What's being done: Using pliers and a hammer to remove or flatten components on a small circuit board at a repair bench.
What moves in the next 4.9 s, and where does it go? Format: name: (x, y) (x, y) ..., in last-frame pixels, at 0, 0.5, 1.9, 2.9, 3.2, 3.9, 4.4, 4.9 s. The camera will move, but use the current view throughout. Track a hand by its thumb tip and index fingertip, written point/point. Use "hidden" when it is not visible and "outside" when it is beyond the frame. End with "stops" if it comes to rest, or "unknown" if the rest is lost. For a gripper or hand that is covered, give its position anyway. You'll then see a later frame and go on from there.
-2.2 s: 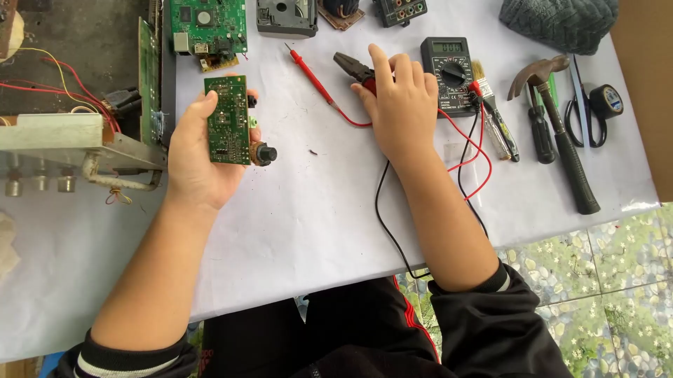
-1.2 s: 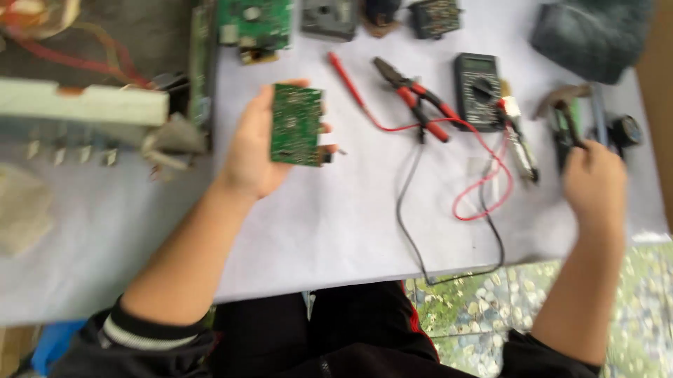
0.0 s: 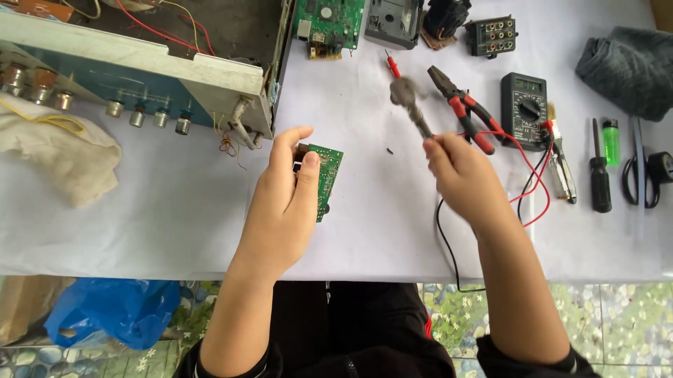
small green and brown circuit board with knob: (323, 181) (331, 179) (353, 190) (334, 194) (334, 194) (331, 198) (337, 201) (330, 176)
claw hammer with black handle: (429, 139) (453, 192) (430, 256) (385, 292) (353, 334) (370, 312) (379, 304) (375, 304)
left hand: (307, 158)/(313, 136) (334, 187)/(355, 162) (340, 215)/(348, 183) (281, 186)/(303, 156) (264, 186)/(285, 155) (280, 192)/(303, 169) (309, 200)/(327, 180) (304, 183)/(308, 163)
right hand: (432, 145)/(432, 164) (455, 192)/(446, 224) (425, 265)/(416, 278) (381, 305)/(369, 303) (342, 351)/(342, 346) (363, 352)/(376, 355) (370, 346)/(383, 346) (373, 349)/(389, 352)

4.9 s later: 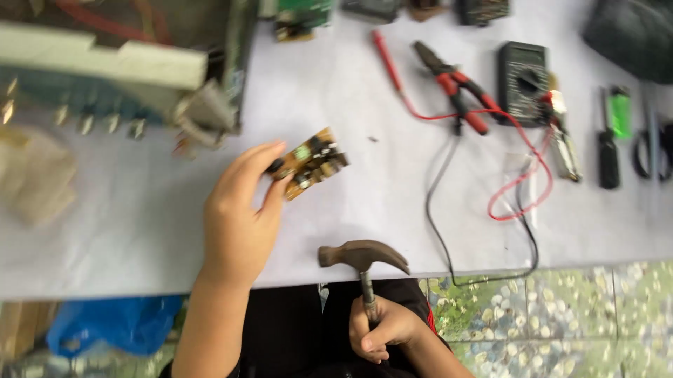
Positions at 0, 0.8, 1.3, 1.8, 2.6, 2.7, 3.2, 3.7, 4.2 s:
small green and brown circuit board with knob: (310, 164) (312, 149) (311, 153) (311, 151) (295, 180) (294, 181) (286, 169) (310, 163) (314, 161)
claw hammer with black handle: (369, 297) (369, 293) (370, 293) (370, 294) (370, 293) (370, 294) (371, 298) (372, 293) (389, 259)
left hand: (280, 173)/(282, 150) (317, 186)/(290, 171) (300, 192)/(294, 164) (296, 190)/(298, 170) (271, 172)/(270, 166) (270, 171)/(270, 166) (235, 162)/(249, 163) (268, 175)/(269, 177) (289, 176)/(278, 143)
right hand: (364, 347)/(383, 348) (373, 342)/(380, 343) (373, 343)/(377, 343) (371, 344)/(377, 345) (372, 346)/(379, 344) (372, 346)/(379, 344) (367, 345)/(375, 346) (362, 305)/(368, 319) (381, 259)/(360, 264)

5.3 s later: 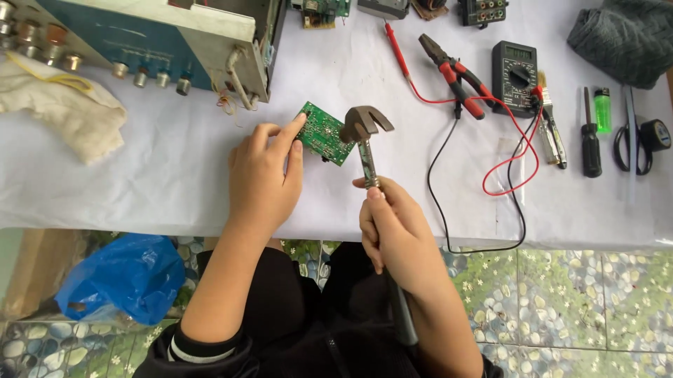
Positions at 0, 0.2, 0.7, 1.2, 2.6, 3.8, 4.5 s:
small green and brown circuit board with knob: (325, 133) (316, 127) (322, 127) (318, 138) (322, 144) (372, 111) (346, 57)
claw hammer with black handle: (375, 200) (364, 186) (374, 148) (362, 164) (358, 174) (457, 43) (418, 77)
left hand: (297, 142)/(306, 114) (290, 142)/(292, 107) (287, 136)/(285, 116) (277, 152)/(288, 121) (291, 161)/(292, 115) (354, 86)/(370, 77) (321, 22)/(340, 11)
right hand: (377, 183)/(351, 179) (365, 175)/(340, 167) (368, 146)/(343, 140) (363, 164)/(334, 154) (349, 172)/(324, 165) (458, 48)/(432, 43) (425, 70)/(399, 72)

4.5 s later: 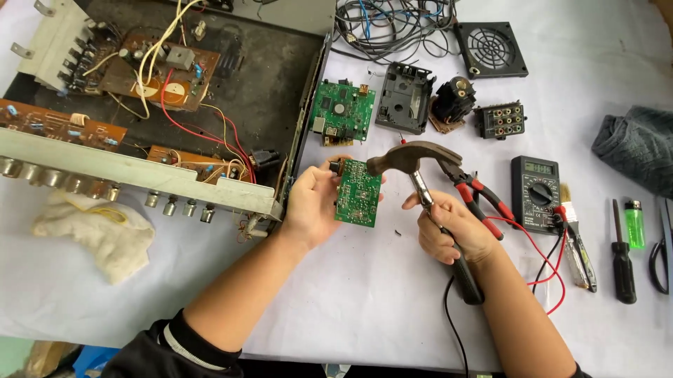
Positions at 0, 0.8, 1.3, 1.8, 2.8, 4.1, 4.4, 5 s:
claw hammer with black handle: (429, 208) (415, 226) (408, 229) (423, 221) (416, 214) (419, 224) (418, 227) (443, 257)
left hand: (334, 163)/(353, 151) (325, 147)/(344, 146) (330, 146)/(346, 153) (348, 160)/(352, 149) (333, 168)/(349, 162) stops
right hand: (436, 202)/(410, 201) (421, 219)/(390, 218) (411, 222)/(382, 220) (427, 211)/(396, 207) (421, 201)/(387, 197) (425, 217)/(392, 218) (424, 224)/(393, 221) (432, 247)/(405, 254)

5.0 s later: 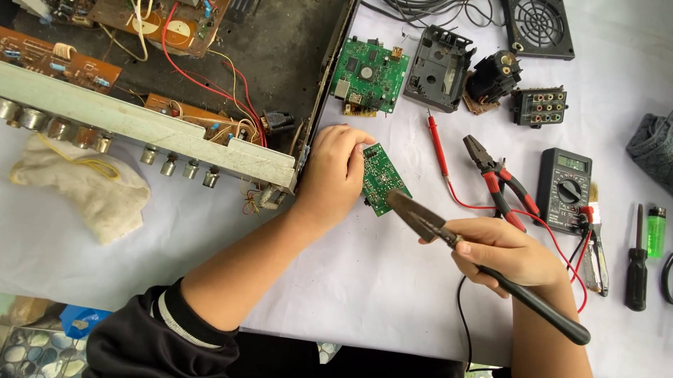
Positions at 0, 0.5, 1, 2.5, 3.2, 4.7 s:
claw hammer with black handle: (470, 255) (476, 244) (468, 233) (451, 234) (441, 242) (439, 243)
right hand: (460, 243)/(426, 247) (463, 234)/(427, 231) (461, 224)/(425, 214) (448, 230)/(427, 235) (450, 217)/(425, 238) (441, 221)/(415, 238)

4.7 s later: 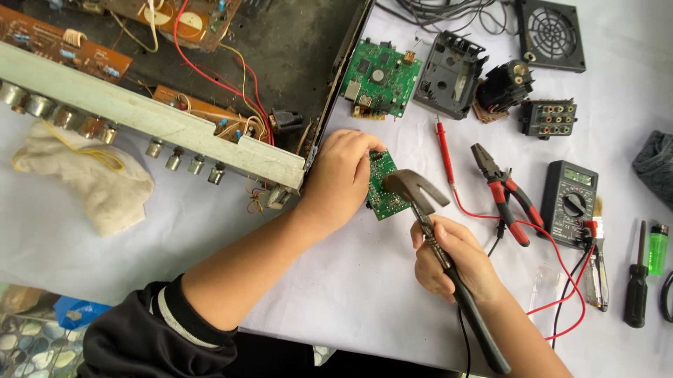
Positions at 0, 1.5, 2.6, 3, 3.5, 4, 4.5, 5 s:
small green and brown circuit board with knob: (386, 185) (381, 185) (382, 185) (383, 186) (382, 186) (392, 201) (399, 210) (396, 213)
left hand: (361, 152)/(380, 152) (361, 149)/(381, 153) (364, 149)/(382, 152) (361, 152)/(381, 150) (369, 150)/(381, 148) (380, 156)/(403, 156) (376, 165)/(401, 155) (367, 174)/(385, 163)

